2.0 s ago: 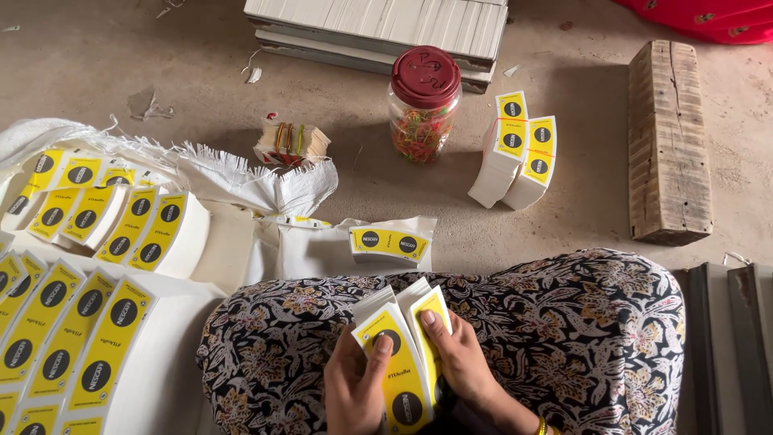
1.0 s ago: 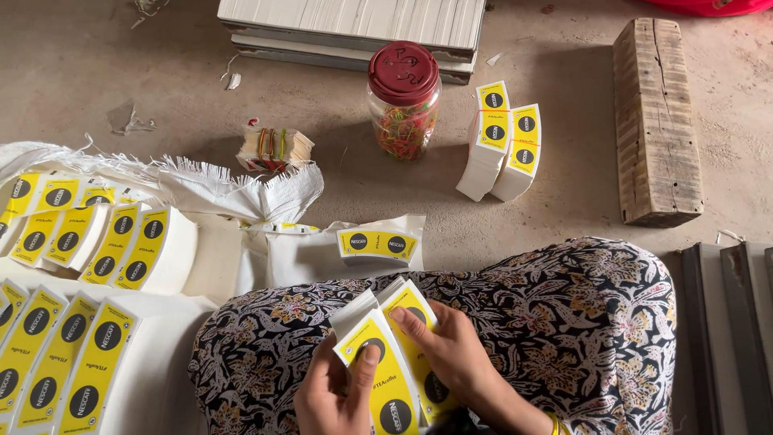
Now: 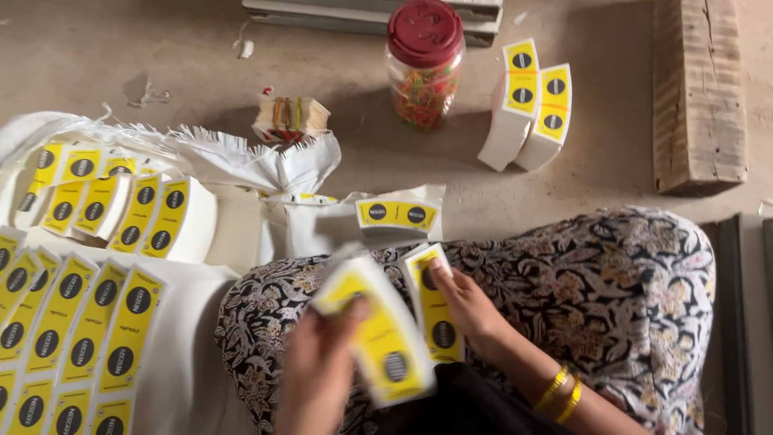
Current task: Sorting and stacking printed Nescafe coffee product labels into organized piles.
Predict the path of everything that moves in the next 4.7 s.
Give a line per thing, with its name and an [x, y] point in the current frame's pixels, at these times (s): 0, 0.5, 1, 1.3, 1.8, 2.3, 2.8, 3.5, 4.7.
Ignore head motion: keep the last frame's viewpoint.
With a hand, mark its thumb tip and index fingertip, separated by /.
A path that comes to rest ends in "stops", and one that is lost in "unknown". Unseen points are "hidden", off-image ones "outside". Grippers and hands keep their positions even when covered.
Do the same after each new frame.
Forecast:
stack of yellow Nescafe labels: [384, 326] [431, 346] [286, 366] [262, 384] [258, 384] [284, 359] [292, 362] [279, 359] [402, 207]
left hand: [355, 310]/[356, 307] [422, 321]/[402, 309] [267, 396]/[250, 318] [261, 415]/[201, 361] outside/[192, 371] [269, 329]/[244, 305] [274, 327]/[226, 294] [257, 398]/[236, 351] [371, 199]/[350, 192]
right hand: [434, 265]/[416, 280] [443, 308]/[411, 313] [315, 390]/[290, 316] [315, 381]/[265, 336] [283, 405]/[256, 332] [299, 390]/[275, 325] [323, 302]/[289, 275] [315, 375]/[297, 305] [431, 214]/[441, 197]

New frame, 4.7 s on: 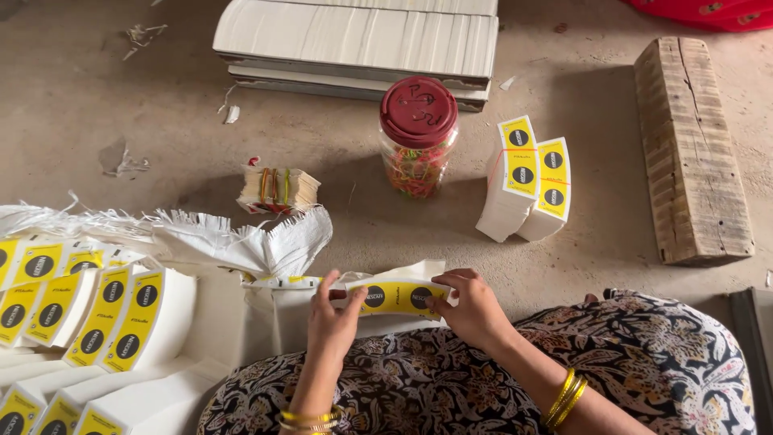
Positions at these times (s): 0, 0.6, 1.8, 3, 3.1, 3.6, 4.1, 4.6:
stack of yellow Nescafe labels: [397, 297] [407, 306] [407, 306] [407, 306] [407, 306] [407, 306] [407, 306] [430, 313]
maroon jar lid: [418, 110] [411, 112] [317, 241] [316, 236] [315, 237] [327, 243] stops
green rubber band: hidden hidden hidden [445, 226] [460, 272] [427, 334] [380, 329] hidden
left hand: [363, 288]/[340, 277] [343, 270]/[338, 261] [292, 265]/[295, 253] [315, 257]/[324, 255] [321, 263]/[330, 258] [386, 329]/[392, 332] [365, 350]/[359, 300] [426, 328]/[400, 295]
right hand: [429, 303]/[438, 280] [384, 136]/[424, 60] [366, 142]/[351, 136] [465, 222]/[455, 223] [468, 271]/[458, 272] [476, 296]/[474, 318] [456, 328]/[440, 304] [444, 318]/[435, 288]

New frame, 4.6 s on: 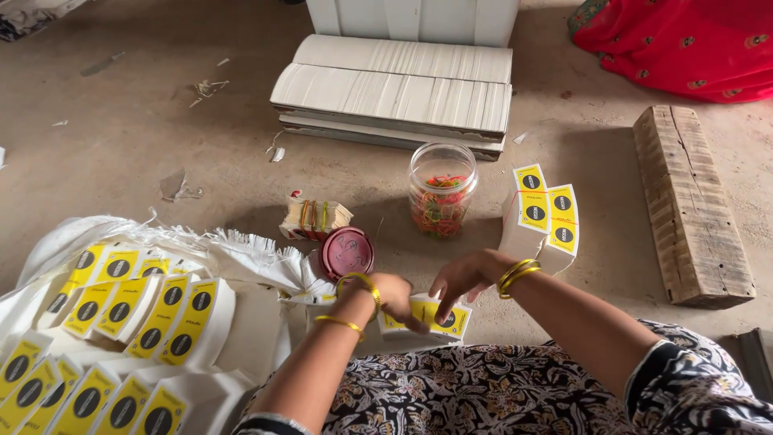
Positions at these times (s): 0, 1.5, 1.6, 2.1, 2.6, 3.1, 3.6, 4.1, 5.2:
stack of yellow Nescafe labels: [425, 319] [397, 321] [366, 350] outside outside outside outside outside outside
green rubber band: hidden [356, 281] [307, 314] outside outside outside outside outside outside
left hand: [421, 332]/[399, 304] [369, 374]/[391, 273] [340, 417]/[350, 291] outside outside outside outside outside outside
right hand: [437, 321]/[431, 300] [418, 371]/[406, 279] [398, 412]/[375, 290] outside/[302, 432] outside/[313, 397] outside outside outside outside

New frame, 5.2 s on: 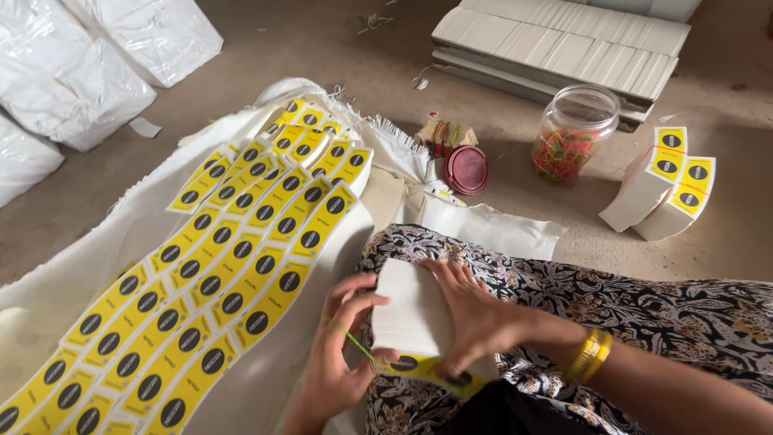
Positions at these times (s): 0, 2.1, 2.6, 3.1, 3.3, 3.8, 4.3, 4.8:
stack of yellow Nescafe labels: [423, 324] hidden [441, 349] [438, 352] [448, 355] [399, 304] [418, 284] [403, 300]
green rubber band: [359, 346] [439, 264] [405, 317] [466, 373] hidden hidden hidden hidden
left hand: [397, 345]/[375, 293] [417, 296]/[454, 265] [403, 379]/[428, 306] [457, 402]/[437, 394] [423, 381]/[412, 372] [350, 292]/[351, 263] [411, 283]/[383, 240] [393, 297]/[378, 245]

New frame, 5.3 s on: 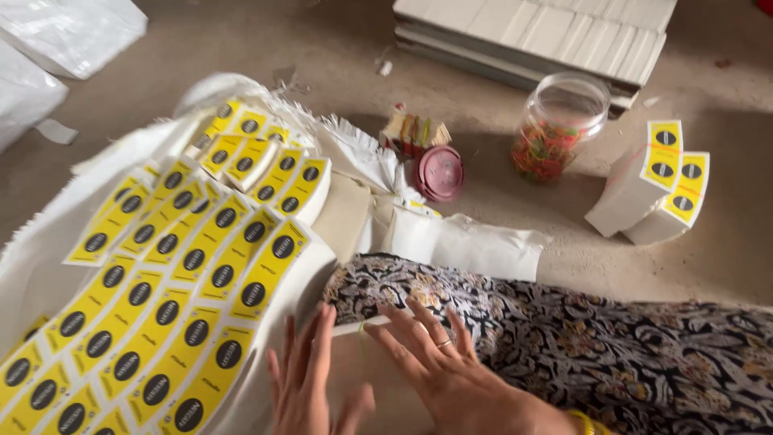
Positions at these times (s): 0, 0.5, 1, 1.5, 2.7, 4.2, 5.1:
stack of yellow Nescafe labels: [368, 375] [390, 359] [370, 345] [385, 362] [382, 360] [416, 298] outside
green rubber band: [365, 344] [386, 399] [370, 339] [385, 369] [376, 319] hidden hidden
left hand: [356, 374]/[321, 308] [359, 404]/[364, 290] [352, 345]/[297, 292] [372, 335]/[325, 281] [352, 318]/[351, 302] [376, 389]/[289, 332] outside
right hand: [398, 405]/[382, 316] [433, 404]/[403, 289] [390, 347]/[398, 262] [389, 325]/[381, 269] [419, 414]/[395, 287] [448, 313]/[429, 282] outside/[266, 366]

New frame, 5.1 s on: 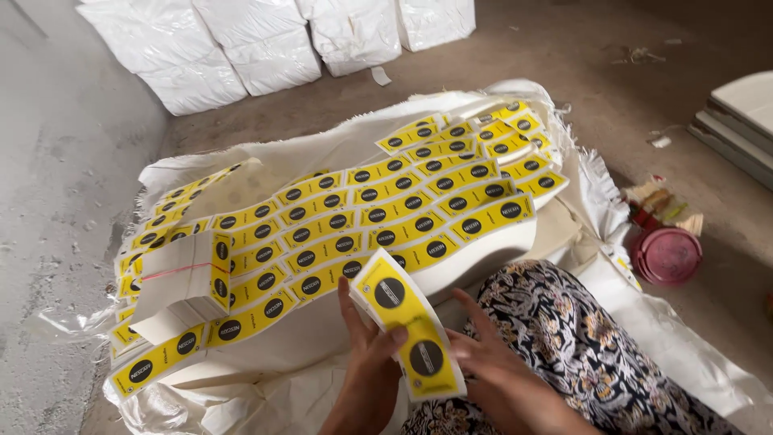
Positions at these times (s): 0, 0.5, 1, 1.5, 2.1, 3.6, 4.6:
stack of yellow Nescafe labels: [407, 326] [298, 239] [269, 257] [272, 252] [250, 248] hidden hidden
left hand: [399, 329]/[343, 277] [326, 225]/[246, 186] [314, 253]/[312, 217] [306, 238]/[232, 197] [286, 220]/[240, 177] [493, 130]/[520, 108] [490, 125]/[508, 101]
right hand: [467, 347]/[460, 302] [710, 326]/[683, 341] [708, 374]/[681, 358] [691, 385]/[671, 369] [698, 382]/[679, 364] [631, 352]/[635, 344] [529, 149]/[537, 156]

